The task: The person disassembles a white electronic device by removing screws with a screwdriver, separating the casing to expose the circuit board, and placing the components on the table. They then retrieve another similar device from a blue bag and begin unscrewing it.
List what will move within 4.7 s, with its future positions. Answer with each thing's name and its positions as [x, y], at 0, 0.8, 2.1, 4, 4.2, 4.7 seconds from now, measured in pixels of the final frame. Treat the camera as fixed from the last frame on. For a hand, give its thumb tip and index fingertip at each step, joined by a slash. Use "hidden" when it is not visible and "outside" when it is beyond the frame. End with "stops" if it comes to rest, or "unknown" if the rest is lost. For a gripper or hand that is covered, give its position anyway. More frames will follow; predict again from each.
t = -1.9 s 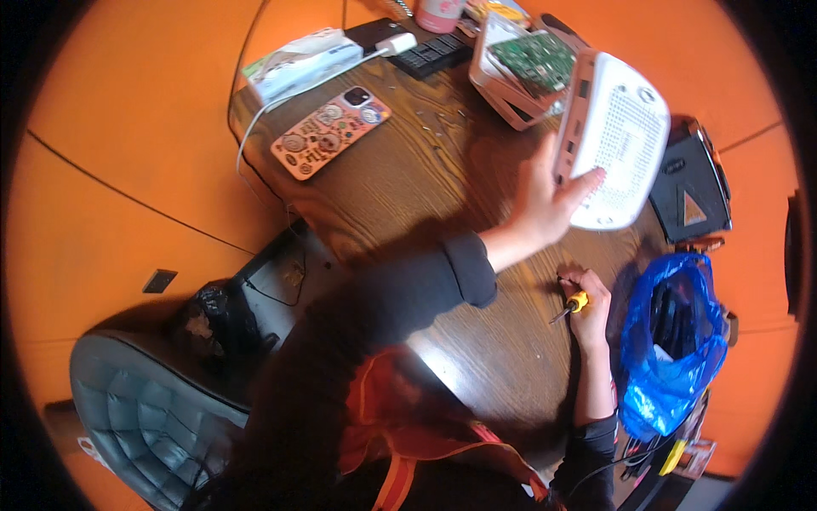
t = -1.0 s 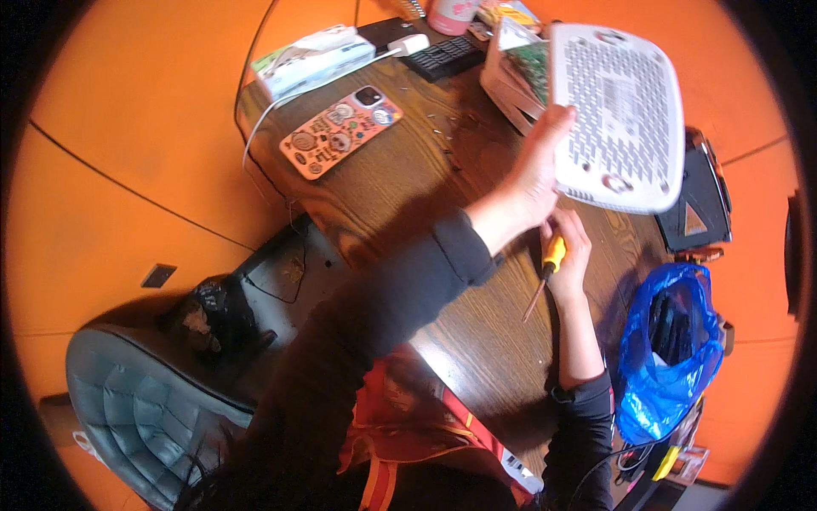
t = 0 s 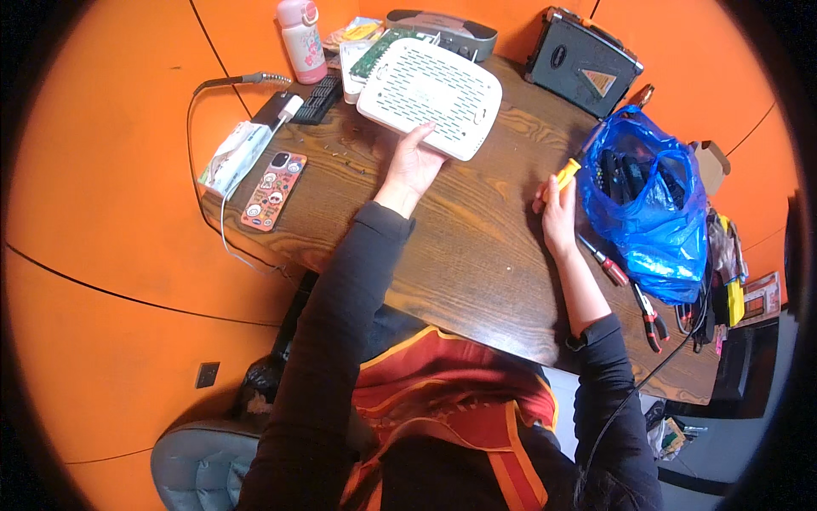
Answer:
white vented router: [430, 98] [466, 119] [459, 130] stops
yellow-handled screwdriver: [572, 166] [537, 147] [555, 185] [548, 182] [545, 186] [546, 171]
left hand: [433, 123]/[432, 102] [454, 132]/[459, 117] [431, 156]/[424, 131] [449, 174]/[433, 139] stops
right hand: [550, 176]/[551, 178] [503, 166]/[515, 160] [564, 199]/[575, 182] [557, 197]/[557, 181] [553, 202]/[549, 178] [557, 195]/[566, 183]

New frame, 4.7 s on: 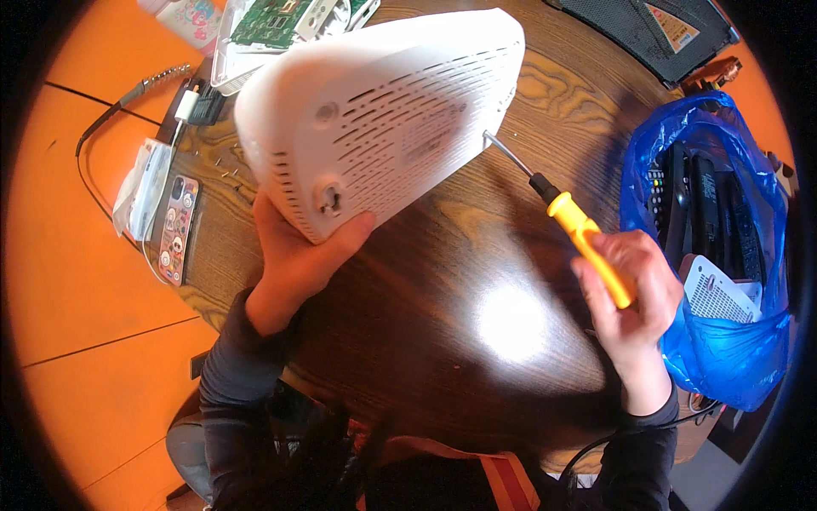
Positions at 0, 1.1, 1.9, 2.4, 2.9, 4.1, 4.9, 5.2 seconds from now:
white vented router: [379, 118] [386, 125] [399, 133] stops
yellow-handled screwdriver: [563, 208] [574, 191] [594, 238] [596, 243] [601, 230] [592, 258] [592, 233] [596, 254]
left hand: [366, 215]/[335, 151] [377, 229]/[338, 156] [342, 216]/[336, 140] stops
right hand: [573, 261]/[597, 248] [615, 238]/[629, 210] [620, 307]/[658, 283] [634, 320]/[664, 315] [638, 310]/[678, 261] [599, 351]/[660, 311] [615, 307]/[673, 318] [614, 334]/[660, 289]

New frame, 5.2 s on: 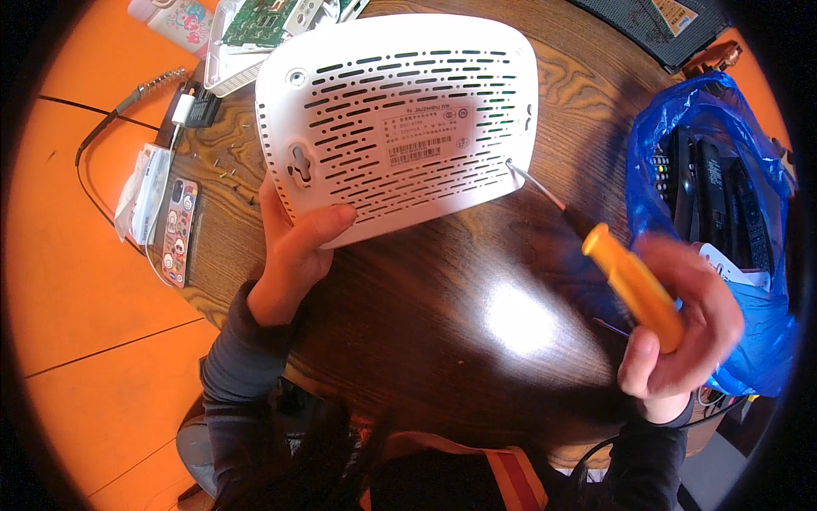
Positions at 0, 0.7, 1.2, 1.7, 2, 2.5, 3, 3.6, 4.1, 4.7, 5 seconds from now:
white vented router: [397, 126] [362, 113] [349, 104] [360, 113] [361, 113] [363, 114] [359, 110] [349, 106] stops
yellow-handled screwdriver: [600, 243] [571, 206] [550, 184] [568, 193] [574, 195] [570, 205] [568, 197] [552, 192] [546, 193] [594, 193] [576, 201]
left hand: [342, 213]/[337, 135] [319, 209]/[298, 131] [309, 176]/[294, 117] [336, 213]/[298, 138] [334, 209]/[298, 133] [334, 211]/[299, 132] [330, 210]/[299, 127] [318, 198]/[291, 123] [307, 183]/[291, 119] [290, 163]/[298, 115] [297, 174]/[295, 115]
right hand: [621, 327]/[668, 279] [605, 272]/[618, 222] [579, 237]/[580, 216] [592, 249]/[632, 215] [636, 260]/[640, 220] [609, 260]/[652, 220] [601, 266]/[647, 218] [583, 255]/[613, 219] [559, 252]/[576, 227] [595, 254]/[628, 227] [593, 256]/[611, 224]

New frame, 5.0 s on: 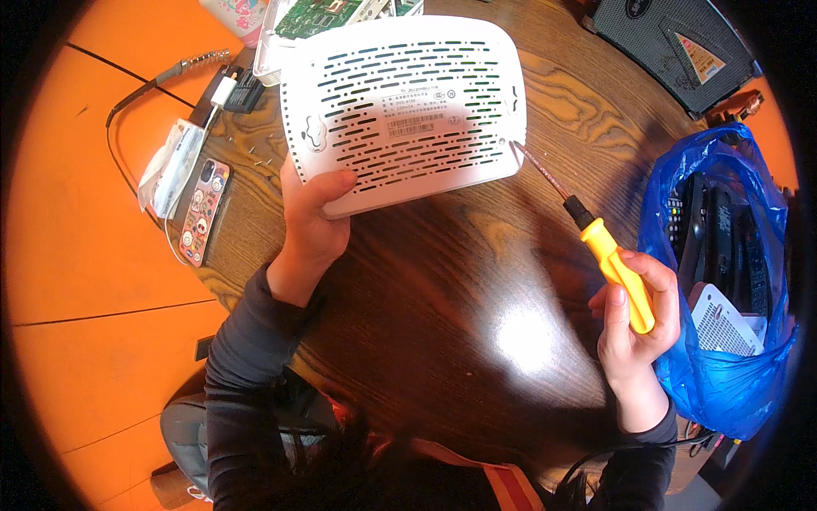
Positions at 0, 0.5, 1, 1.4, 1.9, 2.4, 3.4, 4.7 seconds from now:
white vented router: [403, 115] [410, 121] [409, 117] [425, 111] [419, 99] [410, 94] [416, 98] [415, 99]
yellow-handled screwdriver: [595, 234] [585, 236] [583, 231] [606, 209] [582, 175] [564, 166] [578, 147] [578, 153]
small metal screw: hidden hidden hidden [511, 156] [505, 144] [497, 135] [502, 139] [502, 140]
left hand: [340, 174]/[343, 116] [349, 191]/[343, 124] [352, 186]/[348, 120] [369, 174]/[369, 117] [373, 147]/[379, 88] [371, 134]/[377, 86] stops
right hand: [605, 286]/[624, 258] [602, 285]/[615, 258] [610, 274]/[614, 244] [642, 233]/[655, 231] [613, 178]/[653, 189] [599, 203]/[606, 175] [626, 139]/[642, 101] [636, 156]/[649, 92]

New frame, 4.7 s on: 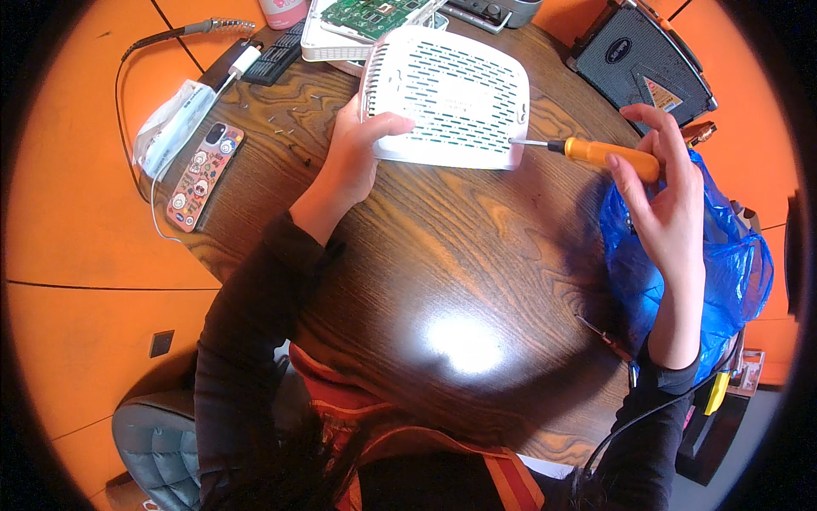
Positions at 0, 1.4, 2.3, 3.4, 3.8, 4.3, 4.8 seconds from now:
white vented router: [444, 100] [462, 141] [448, 163] stops
yellow-handled screwdriver: [576, 149] [554, 171] [545, 183] [557, 176] [569, 162] [495, 157] [467, 148]
small metal screw: [512, 141] [451, 122] [453, 131] hidden hidden hidden hidden
left hand: [408, 119]/[409, 85] [423, 120]/[412, 103] [436, 132]/[440, 112] [386, 119]/[383, 69] [409, 159]/[417, 92] [416, 177]/[425, 91] [418, 183]/[423, 83]
right hand: [615, 152]/[625, 115] [598, 189]/[577, 177] [588, 195]/[569, 188] [605, 190]/[591, 175] [635, 167]/[632, 137] [562, 126]/[548, 89] [486, 76]/[509, 58]

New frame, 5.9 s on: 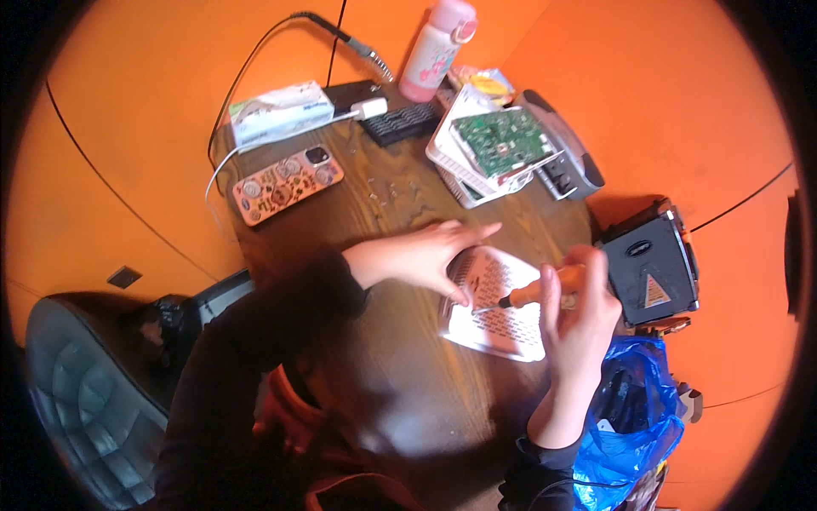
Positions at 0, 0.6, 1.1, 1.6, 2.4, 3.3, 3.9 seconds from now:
left hand: [461, 303]/[498, 221] [462, 302]/[497, 223] [461, 302]/[496, 224] [464, 305]/[496, 224] [478, 303]/[512, 263] [476, 304]/[484, 293] [473, 317]/[481, 295]
right hand: [539, 270]/[566, 262] [537, 283]/[581, 259] [542, 309]/[571, 280] [534, 305]/[567, 265] [545, 301]/[578, 274] [550, 289]/[593, 243] [540, 287]/[600, 241]

